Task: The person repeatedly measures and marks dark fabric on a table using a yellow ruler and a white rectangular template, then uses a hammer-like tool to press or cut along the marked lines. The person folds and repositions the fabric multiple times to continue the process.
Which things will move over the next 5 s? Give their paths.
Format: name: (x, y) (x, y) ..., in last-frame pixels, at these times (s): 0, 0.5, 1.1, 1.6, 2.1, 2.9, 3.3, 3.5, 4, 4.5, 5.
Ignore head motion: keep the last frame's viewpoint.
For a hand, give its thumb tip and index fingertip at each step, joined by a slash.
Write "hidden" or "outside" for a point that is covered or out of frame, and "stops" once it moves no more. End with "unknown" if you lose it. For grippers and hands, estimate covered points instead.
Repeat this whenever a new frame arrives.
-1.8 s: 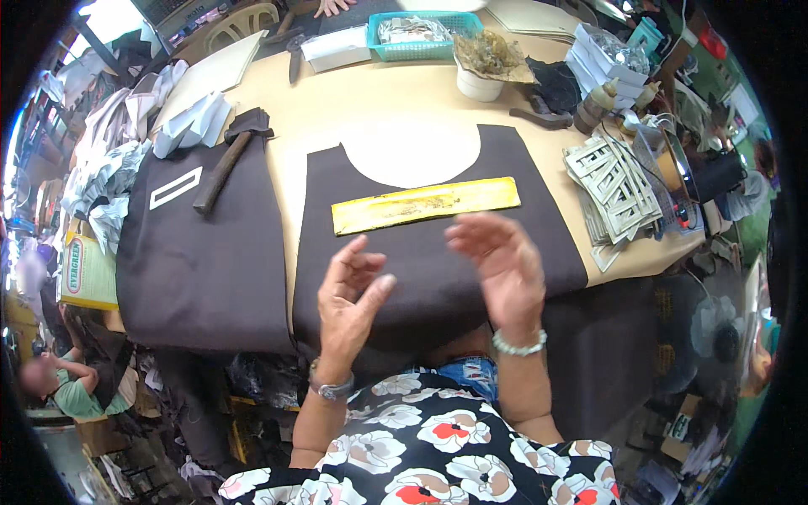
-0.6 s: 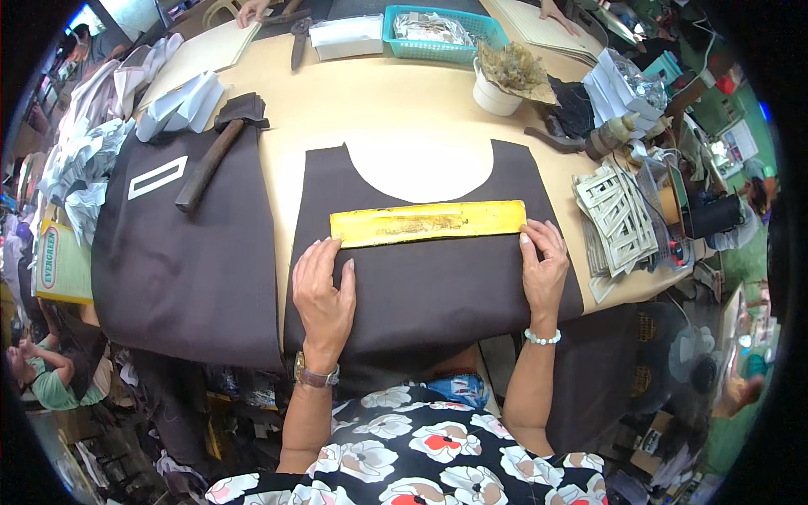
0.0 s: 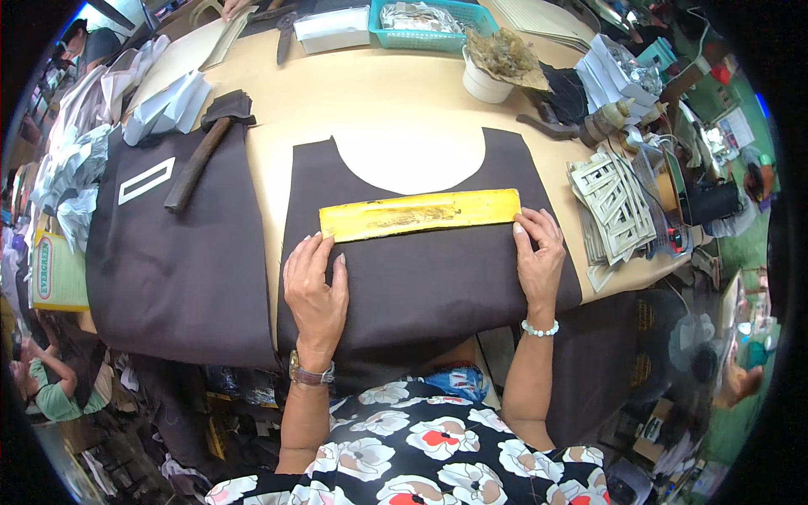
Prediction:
yellow ruler: (420, 213) (422, 213) (421, 214) (419, 213) (421, 214) (437, 210) stops
white rectangular frame: hidden hidden hidden hidden hidden hidden hidden hidden (615, 187) (623, 190) (630, 208)
left hand: (337, 260)/(328, 238) (335, 262)/(325, 238) (338, 260)/(328, 238) (341, 259)/(332, 237) (340, 259)/(330, 241) (358, 247)/(350, 218) (359, 249)/(349, 220) (360, 249)/(350, 219) (385, 241)/(372, 210) (592, 213)/(593, 177) (594, 215)/(595, 178)
right hand: (518, 228)/(518, 218) (515, 229)/(515, 216) (517, 228)/(518, 216) (518, 227)/(519, 213) (515, 228)/(517, 217) (636, 224)/(639, 221) (631, 227)/(632, 230) (641, 225)/(640, 226) (611, 217)/(614, 210) (613, 232)/(620, 218) (628, 259)/(635, 242)

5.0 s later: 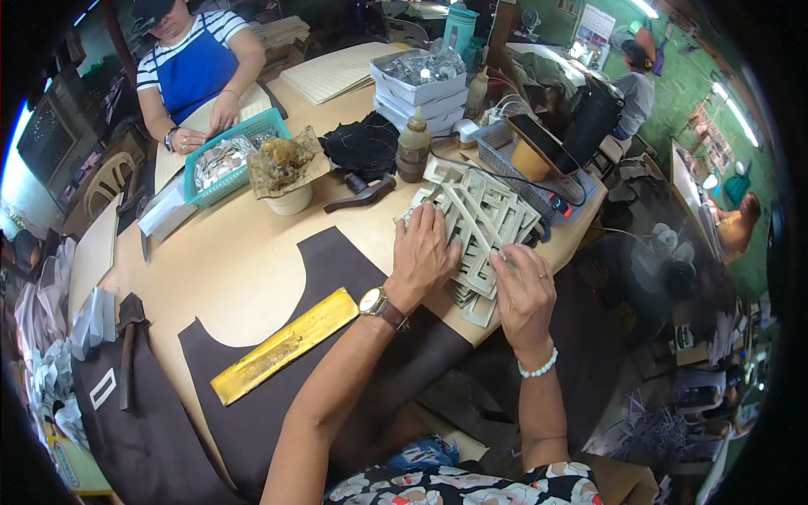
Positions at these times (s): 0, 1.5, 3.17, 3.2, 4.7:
white rectangular frame: (473, 222) (450, 280) (323, 370) (323, 369) (314, 366)
left hand: (455, 244)/(437, 208) (270, 289)/(269, 267) (261, 401)/(241, 352) (261, 401)/(241, 353) (254, 416)/(264, 395)
right hand: (502, 273)/(497, 253) (508, 293)/(517, 259) (351, 342)/(360, 306) (352, 342)/(361, 307) (291, 399)/(272, 368)

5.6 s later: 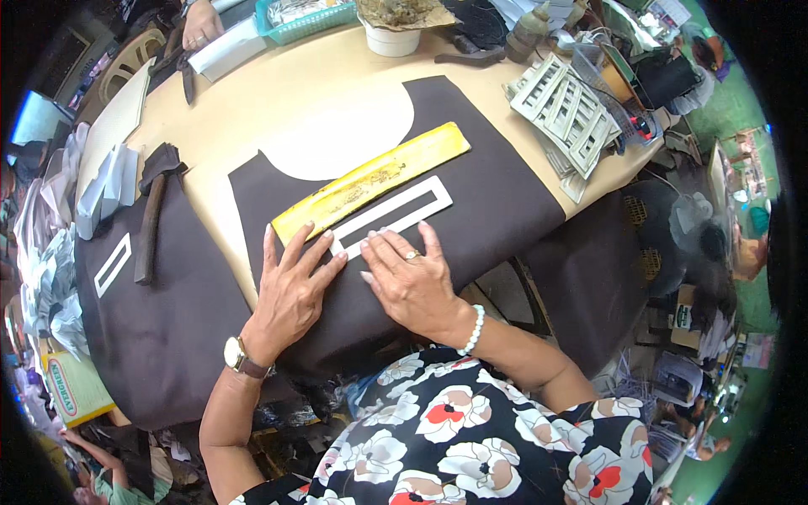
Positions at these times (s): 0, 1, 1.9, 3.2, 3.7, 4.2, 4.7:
yellow ruler: (371, 181) (349, 129) (338, 89) stops
dark fabric panel: (401, 246) (401, 246) (369, 319) (193, 451) (165, 314) (165, 313) (171, 305)
white rectangular frame: (391, 218) (397, 210) (366, 289) (129, 465) (93, 272) (111, 263) (126, 256)
left hand: (317, 277)/(342, 253) (299, 265)/(267, 243) (269, 400)/(234, 383) (94, 455)/(70, 447) (78, 302)/(54, 277) unknown
right hand: (370, 274)/(371, 244) (376, 135)/(367, 115) (514, 201)/(507, 189) (237, 457)/(175, 457) (190, 253)/(154, 231) (188, 220)/(180, 188) (178, 196)/(180, 168)

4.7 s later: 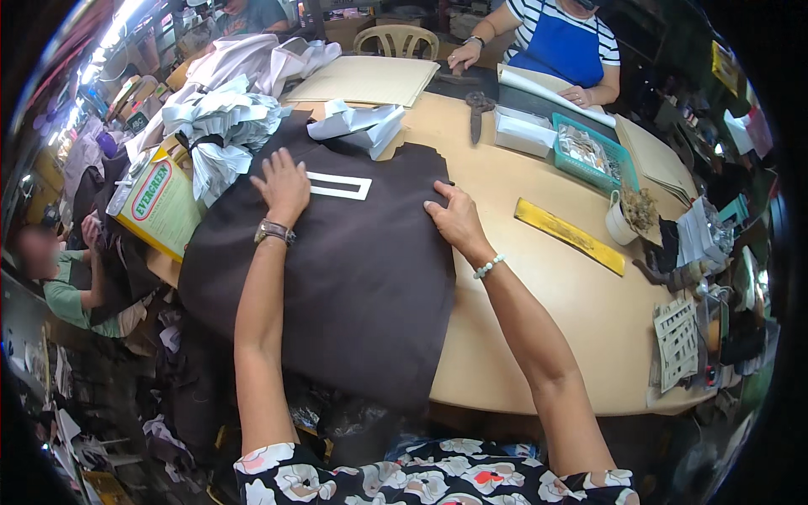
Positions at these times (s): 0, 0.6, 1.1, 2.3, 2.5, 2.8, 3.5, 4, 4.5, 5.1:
dark fabric panel: hidden hidden hidden (613, 482) (613, 482) (613, 482) (616, 472) (608, 490) (603, 488) (659, 470)
wooden-handled hammer: hidden (445, 197) (469, 203) (412, 198) stops
left hand: (312, 166)/(291, 152) (384, 181)/(368, 162) (400, 192)/(395, 173) (310, 169)/(320, 154) (318, 157)/(312, 140) (310, 164)/(304, 149) (358, 219)/(350, 195) (387, 239)/(380, 212) (395, 245)/(387, 219) (489, 322)/(488, 280)
right hand: (432, 202)/(443, 182) (433, 204)/(434, 194) (450, 187)/(468, 172) (496, 413)/(498, 409) (597, 448)/(596, 449) (585, 437)/(591, 432) (597, 425)/(600, 420) (622, 435)/(627, 426) (635, 434)/(631, 432) unknown

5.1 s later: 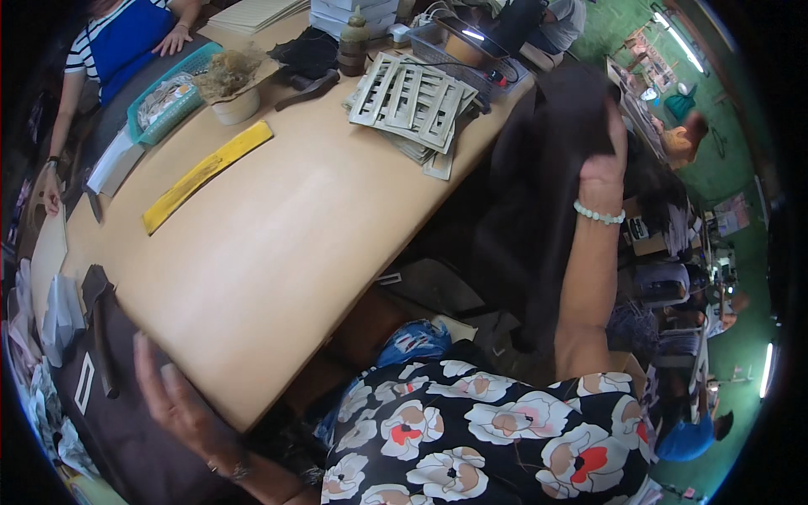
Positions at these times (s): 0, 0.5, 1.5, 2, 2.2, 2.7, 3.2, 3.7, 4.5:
yellow ruler: (206, 173) (206, 173) (206, 173) (206, 173) (206, 173) (204, 173) (138, 186) (263, 261) (269, 263)
dark fabric panel: (543, 202) (253, 217) (269, 269) (291, 286) (289, 280) (314, 297) stops
left hand: (168, 372)/(143, 342) (224, 352)/(197, 329) (216, 378)/(155, 363) (329, 337)/(273, 309) (326, 324)/(273, 302) (319, 302)/(265, 276) (294, 314)/(277, 297) (270, 351)/(224, 336) (277, 364)/(224, 345)
right hand: (591, 85)/(564, 70) (132, 316)/(127, 299) (311, 228)/(316, 177) (322, 233)/(328, 180) (298, 218)/(301, 169) (211, 169)/(212, 148) (159, 151)/(185, 142) (347, 206)/(345, 165) unknown

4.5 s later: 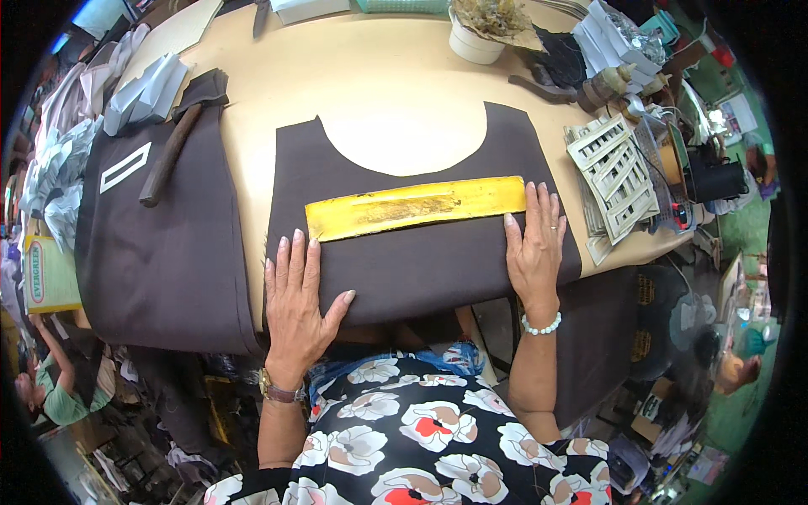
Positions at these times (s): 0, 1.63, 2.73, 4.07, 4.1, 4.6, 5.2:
white rectangular frame: hidden hidden hidden (633, 197) (633, 197) (671, 186) (427, 235)
left hand: (347, 293)/(312, 239) (320, 265)/(314, 236) (324, 265)/(316, 235) (333, 244)/(339, 207) (333, 244)/(339, 207) (339, 238)/(349, 207) (335, 217)/(341, 208)

